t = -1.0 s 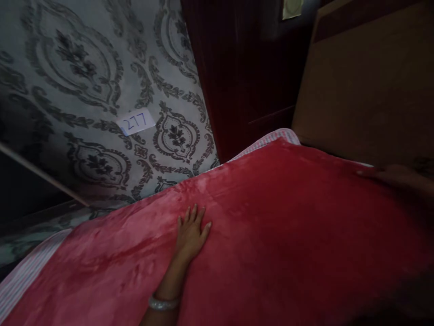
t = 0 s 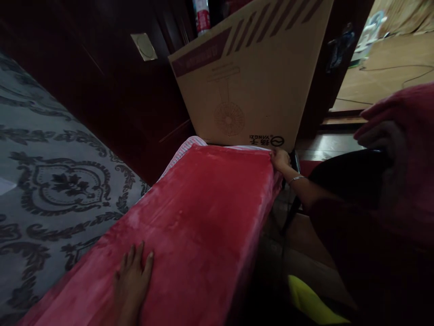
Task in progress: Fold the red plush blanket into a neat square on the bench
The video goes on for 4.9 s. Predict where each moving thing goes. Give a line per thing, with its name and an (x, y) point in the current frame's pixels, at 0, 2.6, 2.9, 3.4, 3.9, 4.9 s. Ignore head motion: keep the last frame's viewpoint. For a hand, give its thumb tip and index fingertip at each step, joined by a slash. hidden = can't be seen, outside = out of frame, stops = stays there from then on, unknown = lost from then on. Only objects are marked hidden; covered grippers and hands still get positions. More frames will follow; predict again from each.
red plush blanket: (180, 249) (182, 268) (183, 267) (179, 265) (165, 284) (178, 296)
left hand: (147, 253)/(141, 244) outside outside outside outside outside
right hand: (272, 153)/(273, 153) (163, 197)/(167, 187) (163, 196)/(167, 187) unknown

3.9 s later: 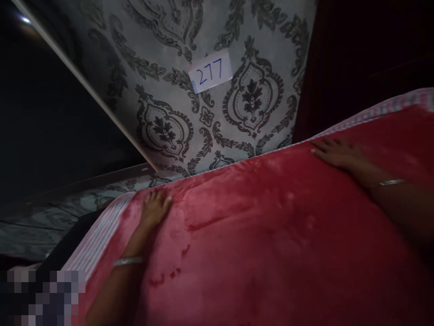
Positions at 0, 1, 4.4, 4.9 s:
red plush blanket: (285, 235) outside (341, 308) (347, 315)
left hand: (168, 199)/(163, 193) (241, 294)/(235, 255) outside (90, 319)/(92, 294)
right hand: (309, 147)/(314, 140) (389, 255)/(360, 217) unknown

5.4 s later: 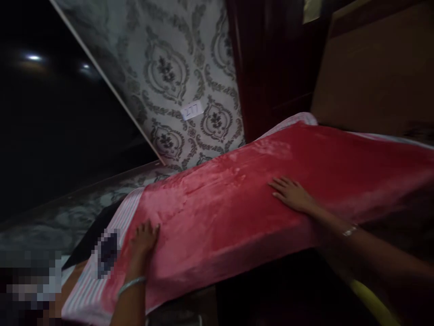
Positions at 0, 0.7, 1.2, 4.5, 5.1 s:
red plush blanket: (248, 204) (251, 188) (251, 188) (265, 175) (262, 192)
left hand: (158, 224)/(151, 219) (196, 207)/(192, 198) (196, 206)/(192, 197) unknown
right hand: (273, 193)/(268, 184) (276, 186)/(271, 176) (300, 175)/(297, 167) (391, 155)/(391, 150) (335, 175)/(333, 166)

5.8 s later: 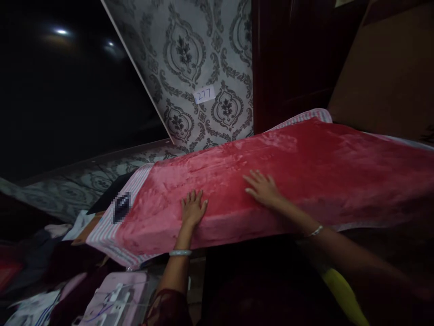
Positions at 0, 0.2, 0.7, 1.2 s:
right hand: (247, 188)/(245, 177) (226, 204)/(222, 193) (321, 178)/(321, 170) (298, 169)/(297, 162)

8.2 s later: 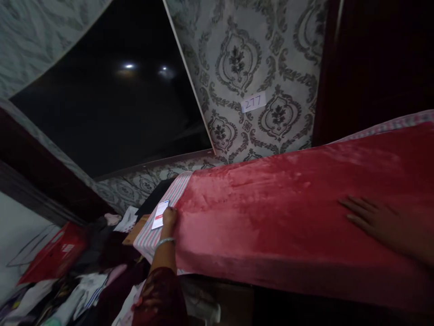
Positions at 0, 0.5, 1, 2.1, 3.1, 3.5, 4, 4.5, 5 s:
red plush blanket: (302, 208) (300, 207) (295, 206) (293, 206) (298, 207) (297, 205) (299, 206) (300, 203) (304, 208)
left hand: (178, 206)/(175, 207) (183, 207)/(184, 204) (183, 206)/(185, 204) (170, 204)/(174, 199) (173, 207)/(178, 204) (175, 211)/(181, 202) (177, 212)/(185, 204) (173, 206)/(177, 203) (174, 204)/(177, 203)
right hand: (349, 216)/(341, 205) (303, 202)/(297, 200) (288, 200)/(286, 203) (291, 192)/(291, 196) (291, 196)/(290, 200) (288, 198)/(284, 198) (289, 199)/(286, 202) (291, 195)/(289, 197) (295, 205)/(293, 199)

